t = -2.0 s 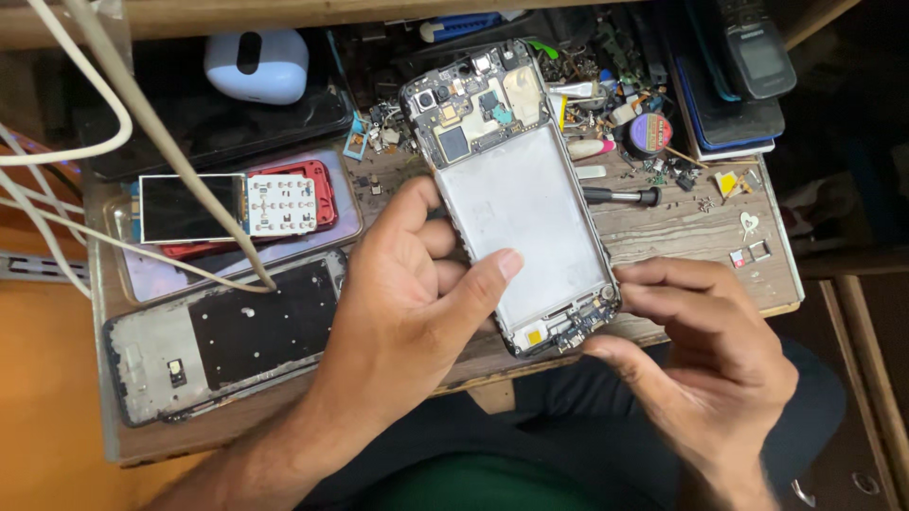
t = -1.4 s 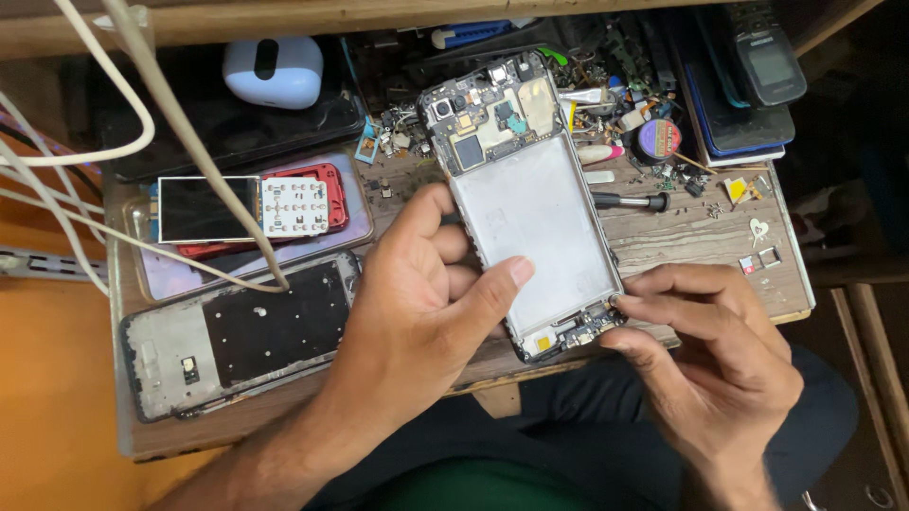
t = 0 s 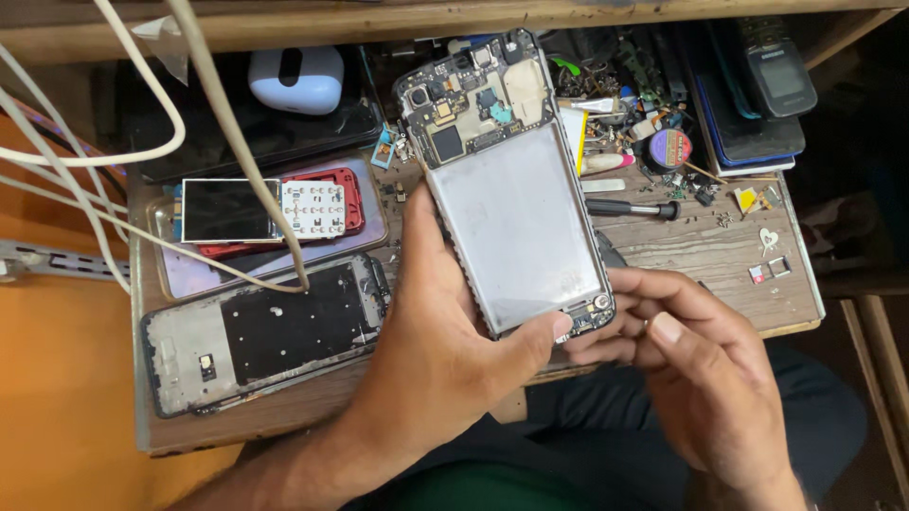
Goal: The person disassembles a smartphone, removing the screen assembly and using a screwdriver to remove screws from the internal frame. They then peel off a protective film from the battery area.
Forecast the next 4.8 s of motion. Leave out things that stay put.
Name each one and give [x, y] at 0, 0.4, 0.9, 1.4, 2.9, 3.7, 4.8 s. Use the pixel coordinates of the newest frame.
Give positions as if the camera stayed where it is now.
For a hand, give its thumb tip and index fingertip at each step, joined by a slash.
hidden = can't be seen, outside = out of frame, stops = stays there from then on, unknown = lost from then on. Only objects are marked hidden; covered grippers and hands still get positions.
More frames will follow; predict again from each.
opened smartphone frame with circuit board: [504, 192] [505, 193] [490, 190] [492, 209] [479, 209] [424, 218] [418, 224]
left hand: [552, 318]/[486, 177] [555, 320]/[483, 168] [552, 306]/[476, 169] [553, 314]/[484, 179] [545, 319]/[447, 186] [501, 326]/[377, 202] [495, 329]/[383, 206]
right hand: [654, 319]/[611, 277] [617, 324]/[604, 286] [609, 327]/[591, 272] [583, 336]/[586, 271] [574, 329]/[614, 293] [637, 324]/[622, 300] [692, 284]/[703, 259]

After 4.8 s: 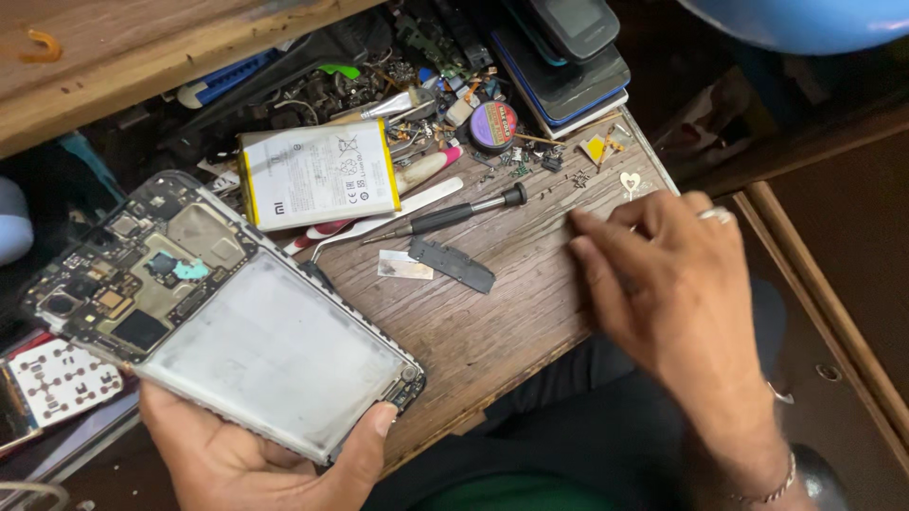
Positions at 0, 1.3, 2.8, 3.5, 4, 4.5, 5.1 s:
opened smartphone frame with circuit board: [232, 321] [287, 318] [286, 433] [199, 435] [306, 417] [225, 427] [217, 424]
black precision screwdriver: [449, 216] [433, 221] [390, 163] [366, 87] [379, 72] [412, 134] [413, 191]
white phone battery with yellow edges: [318, 173] [318, 173] [267, 171] [258, 118] [297, 102] [252, 94] [252, 94]
pink and white toothbrush: [348, 217] [348, 217] [348, 217] [348, 217] [348, 217] [348, 217] [360, 203]
left hand: [373, 400]/[183, 313] [398, 407]/[247, 317] [363, 510]/[234, 415] [312, 510]/[142, 416] [224, 465]/[249, 429] [328, 510]/[202, 403] [336, 501]/[179, 422]
right hand: [577, 254]/[580, 224] [510, 236]/[458, 194] [396, 216]/[385, 108] [394, 168]/[368, 55] [414, 150]/[420, 53] [418, 175]/[406, 111] [426, 211]/[419, 154]

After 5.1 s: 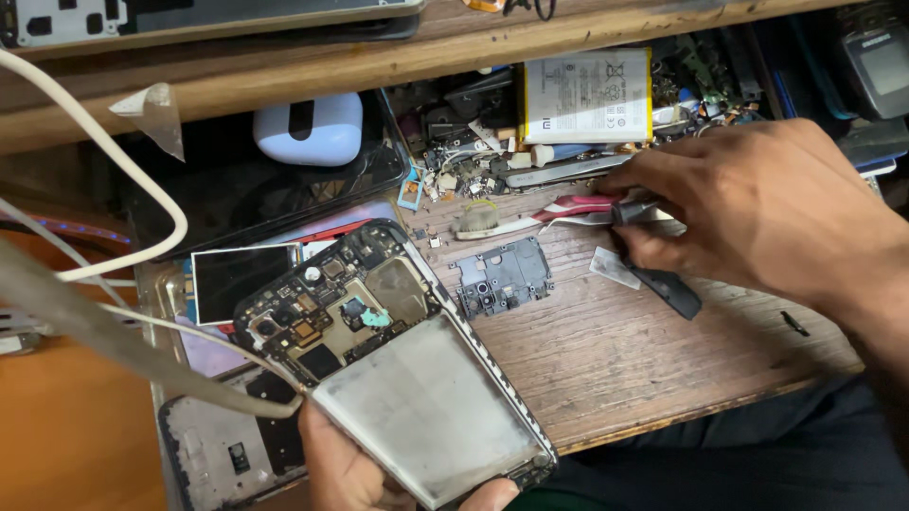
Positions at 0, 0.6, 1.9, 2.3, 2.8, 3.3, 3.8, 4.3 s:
opened smartphone frame with circuit board: [395, 372] [393, 371] [387, 373] [395, 368] [375, 377] [369, 381] [363, 392] [361, 389]
black precision screwdriver: [633, 213] [650, 193] [632, 227] [678, 185] [638, 104] [623, 97] [682, 189] [741, 281]
pink and white toothbrush: [575, 210] [588, 189] [589, 124] stops
curved metal tweezers: [585, 221] [585, 221] [595, 214] [642, 168] [596, 102] [583, 85] [627, 91] [627, 91]
left hand: [488, 480]/[362, 359] [315, 361]/[360, 337] [348, 378]/[354, 328] [485, 496]/[358, 376] [337, 418]/[336, 373] [418, 422]/[331, 330] [418, 472]/[319, 374] [469, 500]/[327, 372]
right hand: [625, 234]/[627, 177] [638, 212]/[646, 155] [640, 239]/[616, 193] [668, 184]/[651, 149] [658, 86]/[670, 78] [651, 79]/[640, 76] [856, 246]/[842, 219] [730, 279]/[732, 255]

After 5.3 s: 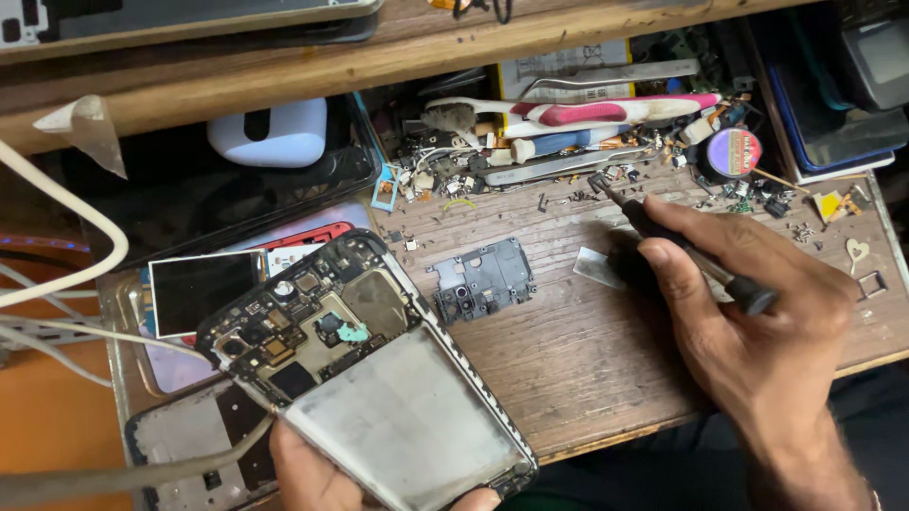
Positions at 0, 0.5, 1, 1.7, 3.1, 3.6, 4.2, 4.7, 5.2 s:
opened smartphone frame with circuit board: [369, 379] [388, 369] [420, 379] [442, 374] [529, 331] [542, 306] [546, 301] stops
black precision screwdriver: [682, 244] [712, 184] [618, 238] [689, 214] [816, 362] [708, 447] [734, 442] [772, 406] [775, 400]
left hand: [377, 414]/[348, 346] [313, 372]/[356, 351] [377, 389]/[399, 348] [365, 374]/[398, 353] [605, 473]/[485, 283] [605, 432]/[499, 267] [620, 434]/[482, 251] stops
right hand: [653, 248]/[665, 210] [693, 211]/[672, 200] [639, 247]/[610, 202] [673, 227]/[660, 184] [773, 363]/[771, 357] [665, 402]/[693, 395] [696, 405]/[697, 386] [697, 401]/[706, 377] [697, 396]/[702, 371]

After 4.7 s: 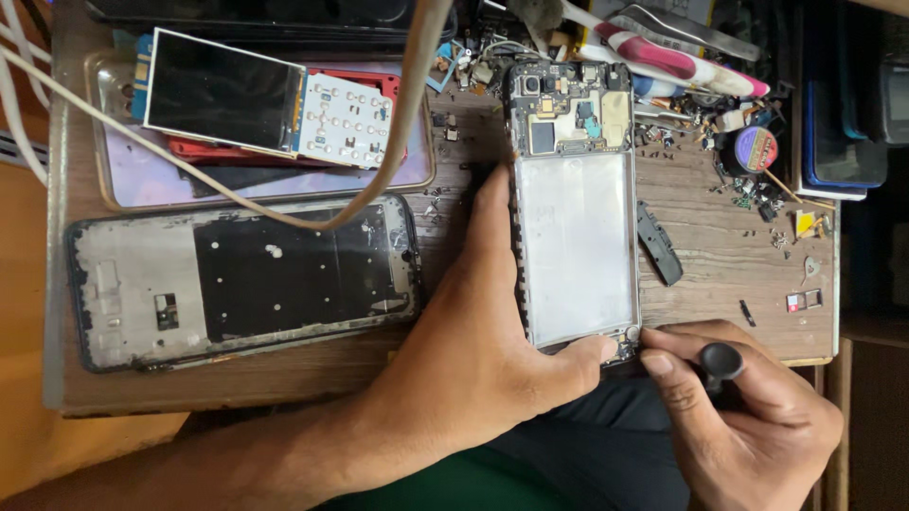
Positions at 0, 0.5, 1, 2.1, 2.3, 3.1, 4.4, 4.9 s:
black precision screwdriver: [714, 365] [716, 361] [719, 362] [717, 350] [716, 337] [780, 410] [787, 393] [787, 406]
right hand: [650, 354]/[664, 334] [649, 351]/[660, 330] [649, 352]/[659, 330] [652, 366]/[661, 340] [681, 362]/[673, 330] [805, 424]/[817, 366] [766, 369]/[783, 348] [781, 376]/[803, 350]

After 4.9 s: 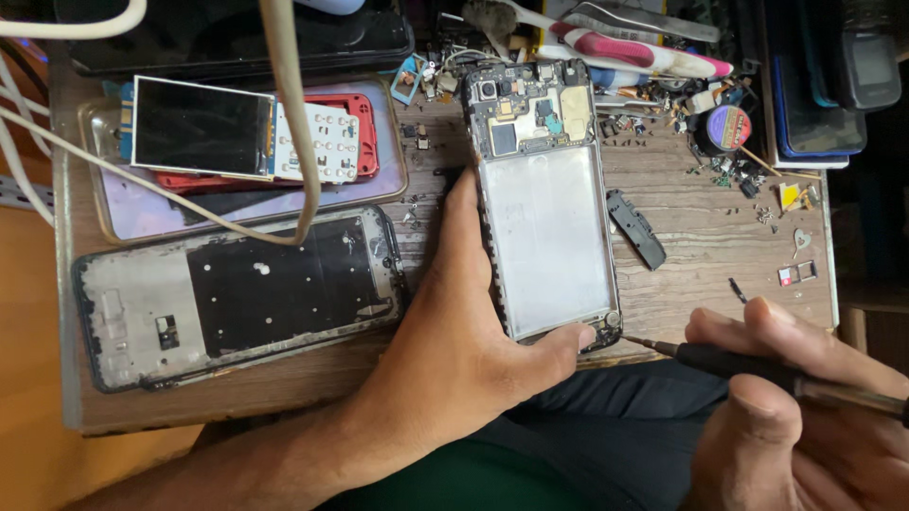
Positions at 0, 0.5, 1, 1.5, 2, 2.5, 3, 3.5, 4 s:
right hand: [757, 348]/[782, 320] [753, 361]/[776, 337] [752, 384]/[777, 348] [749, 378]/[780, 344] [744, 365]/[769, 337] [719, 353]/[765, 327] [732, 356]/[762, 315] [757, 359]/[777, 334] [744, 358]/[768, 329]

